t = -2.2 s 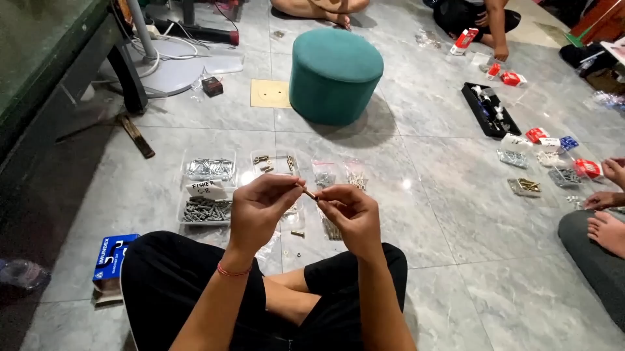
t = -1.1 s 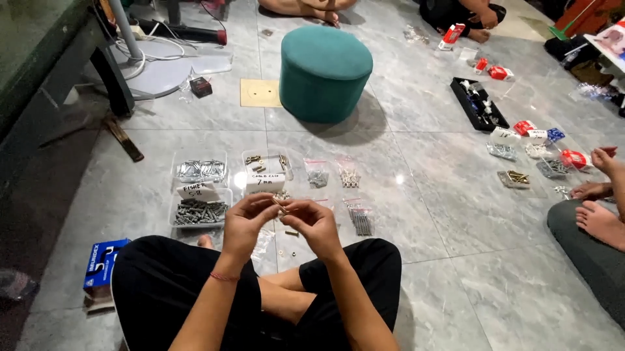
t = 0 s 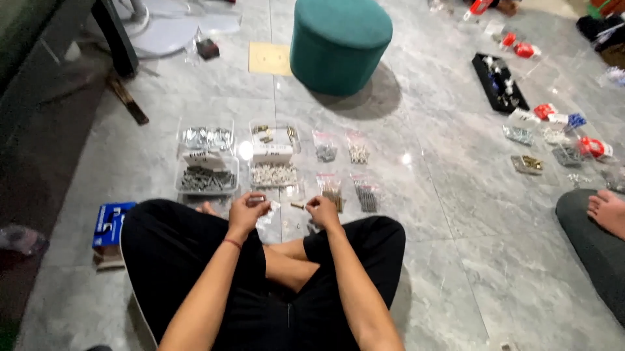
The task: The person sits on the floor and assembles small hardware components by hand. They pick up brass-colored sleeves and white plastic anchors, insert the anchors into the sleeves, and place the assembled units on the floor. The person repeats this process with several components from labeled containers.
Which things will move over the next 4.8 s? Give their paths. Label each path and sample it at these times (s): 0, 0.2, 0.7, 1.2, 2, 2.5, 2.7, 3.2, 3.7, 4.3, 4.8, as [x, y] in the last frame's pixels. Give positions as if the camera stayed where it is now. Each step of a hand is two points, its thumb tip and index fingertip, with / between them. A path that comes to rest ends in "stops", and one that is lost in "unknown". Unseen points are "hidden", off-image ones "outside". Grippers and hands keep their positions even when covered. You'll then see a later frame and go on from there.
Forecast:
brass sleeve anchor bolt: [256, 199] [254, 200] [255, 200] [256, 199] [257, 198] [258, 199] [260, 199] [264, 209] stops
small metal nut: [298, 226] [298, 226] hidden hidden hidden hidden hidden [279, 215] stops
right hand: [306, 210]/[308, 207] [308, 211]/[309, 208] [296, 230]/[296, 227] [291, 227]/[289, 222] [285, 227]/[285, 223] [287, 226]/[290, 224] [287, 227]/[289, 225] [278, 220]/[281, 218] [280, 216]/[284, 214] stops

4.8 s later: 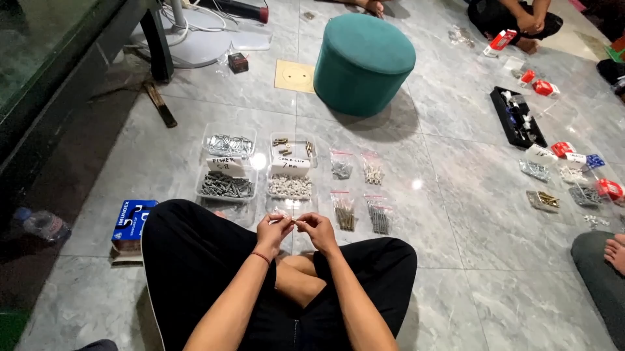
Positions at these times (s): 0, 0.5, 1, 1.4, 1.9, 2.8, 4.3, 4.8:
brass sleeve anchor bolt: [278, 220] [280, 219] [295, 196] [290, 219] [288, 222] stops
left hand: [289, 217]/[282, 217] [290, 217]/[282, 216] [298, 193]/[289, 194] [294, 216]/[285, 216] stops
right hand: [295, 224]/[297, 220] [295, 225]/[297, 220] [303, 202]/[307, 197] [297, 223]/[301, 219] [297, 227]/[300, 222] [296, 224]/[300, 220] [295, 225]/[298, 225] [301, 223]/[299, 236]

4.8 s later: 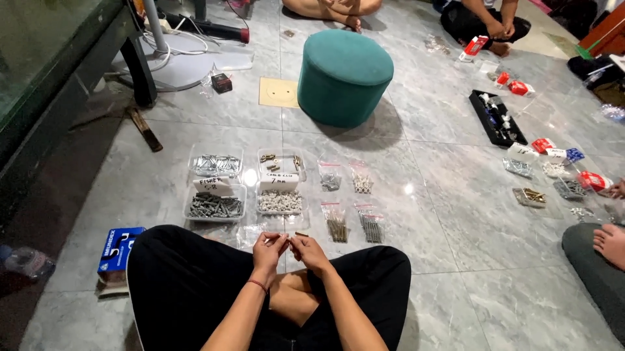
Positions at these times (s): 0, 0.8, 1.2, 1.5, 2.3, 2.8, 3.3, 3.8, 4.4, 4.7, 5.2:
brass sleeve anchor bolt: [283, 240] [304, 239] stops
left hand: [285, 235]/[278, 234] [279, 239]/[278, 236] [272, 243]/[276, 237] [280, 228]/[285, 214] [282, 221]/[283, 214] [284, 222]/[282, 215] [283, 221]/[281, 215] [278, 219]/[281, 217] [281, 218]/[282, 213] [262, 171]/[258, 172] [249, 179]/[259, 178]
right hand: [292, 236]/[291, 250] [310, 239]/[318, 244] [305, 243]/[313, 228] [300, 241]/[306, 231] [295, 163]/[296, 165] [272, 163]/[267, 156] [278, 163]/[277, 159] [275, 162]/[277, 161] [278, 163]/[278, 160] [270, 169]/[271, 165] [274, 168]/[275, 165]

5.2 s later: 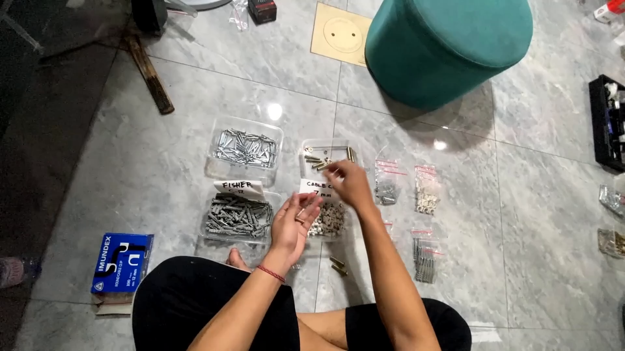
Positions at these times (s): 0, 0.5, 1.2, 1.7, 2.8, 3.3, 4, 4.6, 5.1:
brass anchor sleeve: [300, 218] [305, 223] [304, 220] [304, 223] [315, 274] [320, 277] [351, 324] outside outside
threaded metal bolt: hidden hidden hidden hidden [355, 269] [332, 281] [415, 335] outside outside
left hand: [292, 196]/[305, 195] [307, 201]/[310, 200] [304, 199]/[310, 202] [308, 208]/[310, 201] [315, 252]/[329, 250] [319, 265]/[333, 257] [371, 340]/[361, 297] outside outside
right hand: [326, 175]/[327, 170] [327, 162]/[326, 157] [309, 152]/[314, 152] [335, 173]/[337, 171] [350, 270]/[351, 265] [325, 285]/[327, 280] [419, 342]/[433, 337] outside outside

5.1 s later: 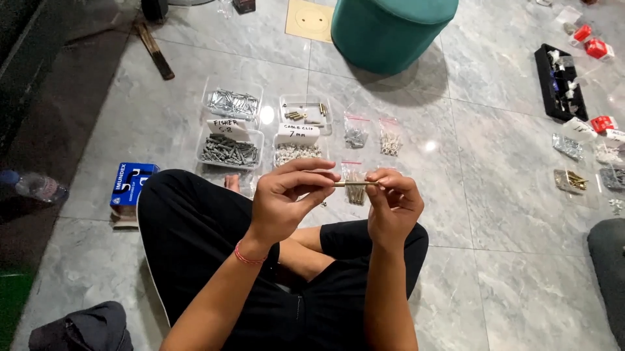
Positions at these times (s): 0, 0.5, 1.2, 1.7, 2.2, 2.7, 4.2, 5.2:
brass anchor sleeve: [348, 183] [351, 184] [301, 169] [289, 175] [288, 174] [290, 175] stops
threaded metal bolt: [357, 183] [355, 184] [304, 169] [291, 175] [291, 174] [291, 175] stops
left hand: [334, 190]/[333, 180] [333, 195]/[335, 181] [319, 175]/[316, 159] [303, 179]/[296, 172] stops
right hand: [366, 182]/[379, 184] [358, 184]/[371, 184] [332, 172]/[333, 164] [321, 209]/[325, 204] [322, 196]/[325, 194] [312, 187]/[313, 184] stops

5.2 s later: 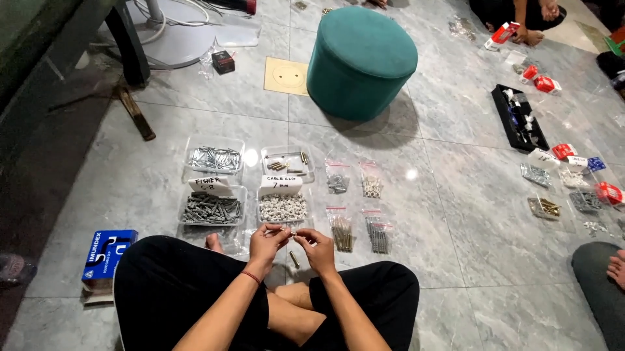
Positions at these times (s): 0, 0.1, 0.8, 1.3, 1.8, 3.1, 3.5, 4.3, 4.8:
brass sleeve anchor bolt: [295, 234] [294, 235] [297, 237] [297, 236] [296, 238] [291, 259] [291, 258] [301, 263] hidden
brass anchor sleeve: [272, 232] [272, 232] [273, 234] [275, 233] [276, 234] [299, 240] [299, 240] [301, 239] [296, 249]
threaded metal bolt: [274, 232] [274, 232] [275, 234] [277, 234] [278, 234] [299, 240] [299, 240] [301, 239] [296, 249]
left hand: [288, 230]/[280, 228] [288, 231]/[279, 228] [290, 232]/[282, 229] [292, 233]/[284, 229] [292, 234]/[285, 229] [270, 262]/[272, 260] [268, 267]/[270, 265] [285, 261]/[288, 258] [288, 259]/[292, 257]
right hand: [293, 238]/[297, 234] [293, 238]/[296, 234] [300, 231]/[297, 248] [299, 233]/[298, 250] [297, 235]/[298, 253] [293, 263]/[306, 264] [298, 266]/[307, 266] [299, 259]/[304, 235] [296, 258]/[294, 247]

